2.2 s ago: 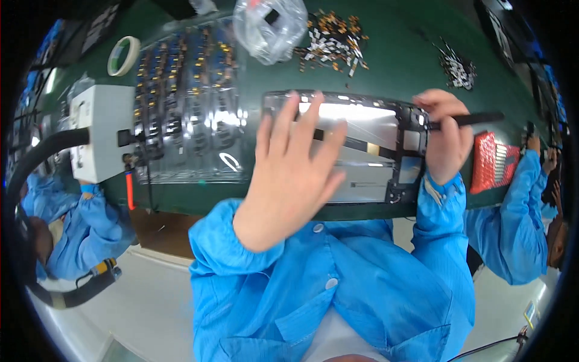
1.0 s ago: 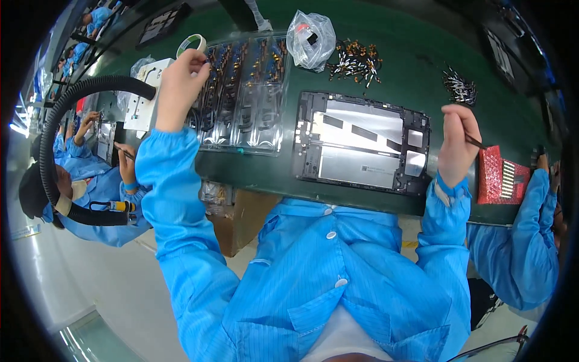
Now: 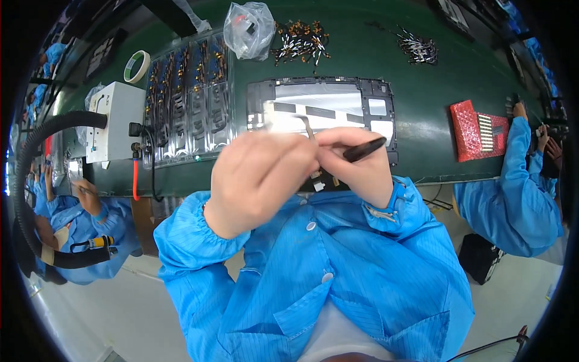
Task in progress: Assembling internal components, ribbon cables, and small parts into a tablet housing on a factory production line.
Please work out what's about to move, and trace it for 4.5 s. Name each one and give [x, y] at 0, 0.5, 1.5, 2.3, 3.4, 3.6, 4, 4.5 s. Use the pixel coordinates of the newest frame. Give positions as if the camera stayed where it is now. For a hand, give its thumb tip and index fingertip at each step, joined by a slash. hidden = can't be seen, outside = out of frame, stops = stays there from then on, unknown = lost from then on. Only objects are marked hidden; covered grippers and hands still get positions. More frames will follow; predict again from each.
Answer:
black tweezers: [362, 151] [331, 197] [348, 176] [376, 170] [379, 178] [378, 179] [433, 157] [334, 116]
black ribbon cable with gold connectors: [311, 138] [300, 129] [309, 153] [320, 152] [333, 165] [333, 165] [330, 123] [326, 86]
left hand: [308, 172]/[310, 152] [290, 161]/[293, 146] [186, 210]/[185, 202] [308, 157]/[305, 143] [182, 168]/[179, 162] [190, 166]/[189, 160] [195, 172]/[192, 154] [301, 83]/[310, 52]
right hand: [313, 155]/[307, 143] [306, 167]/[304, 149] [317, 175]/[311, 165] [321, 164]/[319, 144] [336, 170]/[336, 159] [337, 168]/[337, 157] [395, 130]/[396, 121] [341, 99]/[331, 86]

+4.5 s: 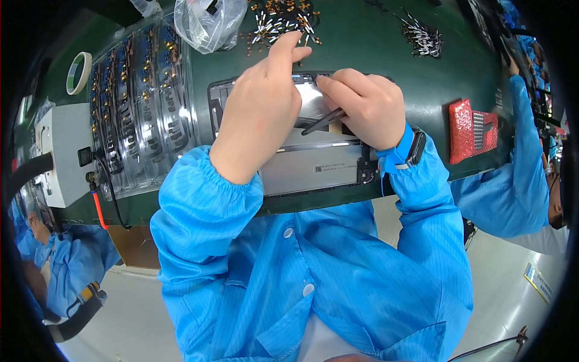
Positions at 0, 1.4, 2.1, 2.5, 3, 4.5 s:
tablet housing with screen: [299, 134] [299, 134] [299, 134] [299, 134] [299, 134] [408, 122]
black tweezers: [326, 120] [423, 105] [391, 113] [386, 106] [347, 101] hidden
black ribbon cable with gold connectors: [317, 81] [381, 87] [374, 87] [371, 86] [325, 78] hidden
left hand: [285, 80]/[301, 39] [284, 119]/[311, 89] [299, 123]/[313, 103] [317, 126]/[327, 105] [321, 174]/[328, 136] [407, 180]/[462, 164]
right hand: [335, 99]/[324, 83] [391, 96]/[392, 83] [383, 99]/[388, 85] [382, 102]/[385, 82] [353, 94]/[337, 72] [489, 111]/[494, 79]

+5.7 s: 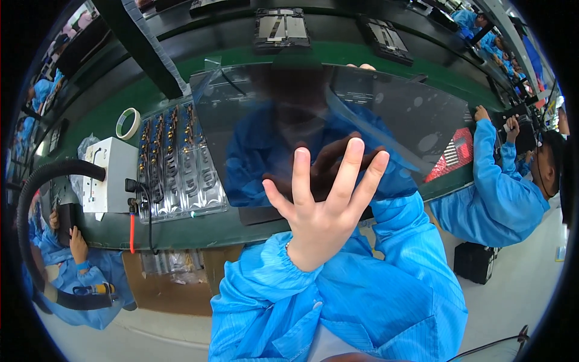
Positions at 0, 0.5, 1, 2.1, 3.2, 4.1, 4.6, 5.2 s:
tablet housing with screen: [321, 134] [332, 123] [295, 159] [327, 104] [222, 58] [222, 58] [222, 58] hidden
black tweezers: hidden hidden [327, 121] [432, 125] hidden [356, 76] [343, 76] [332, 114]
black foam tray: [276, 212] [276, 212] [276, 212] [323, 111] [157, 68] hidden hidden hidden
left hand: [355, 175]/[376, 154] [365, 153]/[384, 129] [333, 180]/[338, 177] [295, 210]/[276, 171] [363, 213]/[371, 207] [326, 140]/[325, 131] [309, 132]/[299, 110] [313, 135]/[302, 114]
right hand: [377, 46]/[363, 29] [361, 59]/[345, 44] [325, 125]/[309, 107] [414, 123]/[402, 118] [197, 45]/[200, 45] [350, 80]/[354, 75] [345, 80]/[346, 76] [334, 116]/[326, 106]

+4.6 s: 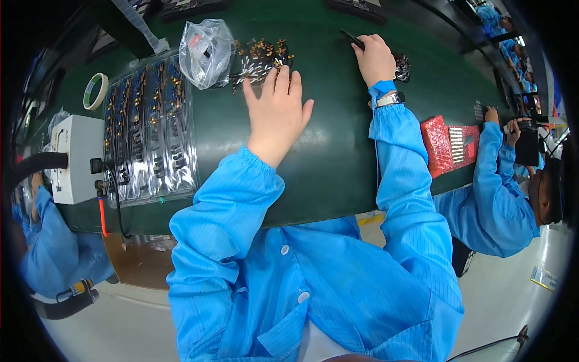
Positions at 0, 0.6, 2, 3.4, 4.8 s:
black tweezers: [354, 40] [335, 83] [340, 85] [314, 90] [353, 47]
thin flex cable with white tab: hidden hidden hidden [292, 85] [318, 70]
left hand: [304, 100]/[296, 73] [310, 106]/[299, 79] [310, 110]/[304, 82] [316, 114]/[305, 84] [311, 110]/[308, 84]
right hand: [355, 45]/[358, 40] [338, 85]/[330, 72] [333, 87]/[331, 77] [316, 89]/[309, 75] [338, 57]/[337, 47]

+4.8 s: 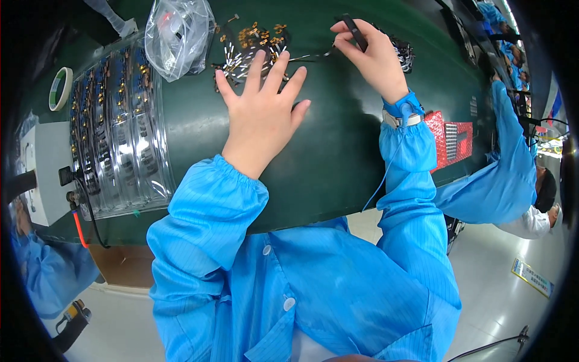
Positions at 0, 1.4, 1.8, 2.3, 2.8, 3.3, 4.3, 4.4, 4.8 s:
tablet housing with screen: hidden outside outside outside [283, 158] [265, 153] stops
black tweezers: [356, 33] [426, 39] [411, 60] [389, 92] [393, 154] [424, 178] [225, 22] [224, 19] [233, 2]
black foam tray: hidden outside outside outside [284, 165] [277, 156] stops
left hand: [301, 102]/[300, 73] [268, 26]/[262, 13] outside outside [223, 218]/[201, 164] [224, 190]/[191, 131] [229, 83]/[220, 54] [230, 84]/[215, 57] [199, 77]/[189, 49]
right hand: [336, 43]/[336, 31] [421, 39]/[422, 20] [361, 98]/[352, 90] [368, 79]/[362, 69] [366, 160]/[365, 129] [402, 156]/[392, 138] [210, 34]/[208, 25] [210, 31]/[207, 22] [211, 17]/[211, 7]

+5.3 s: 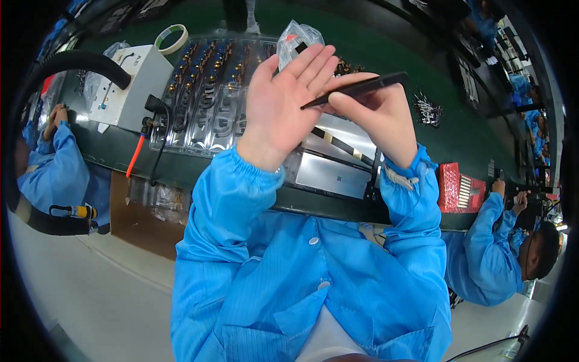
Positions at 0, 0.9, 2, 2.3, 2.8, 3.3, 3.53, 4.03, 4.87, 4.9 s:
black tweezers: [355, 90] [393, 159] [203, 199] [120, 206] [133, 206] [426, 160] [393, 125] [383, 129] [384, 134] [384, 134]
tiny black part: [302, 108] [326, 156] hidden hidden hidden hidden hidden hidden hidden hidden
left hand: [279, 56]/[321, 50] [320, 130]/[345, 79] [147, 184]/[146, 148] [118, 213]/[113, 191] [116, 226]/[109, 206] [333, 135]/[336, 109] [336, 134]/[334, 116] [338, 132]/[343, 115] stops
right hand: [334, 100]/[326, 87] [366, 171]/[363, 145] [185, 212]/[171, 201] [121, 218]/[121, 213] [129, 201]/[127, 202] [421, 159]/[416, 143] [379, 126]/[376, 118] [366, 131]/[362, 121] stops

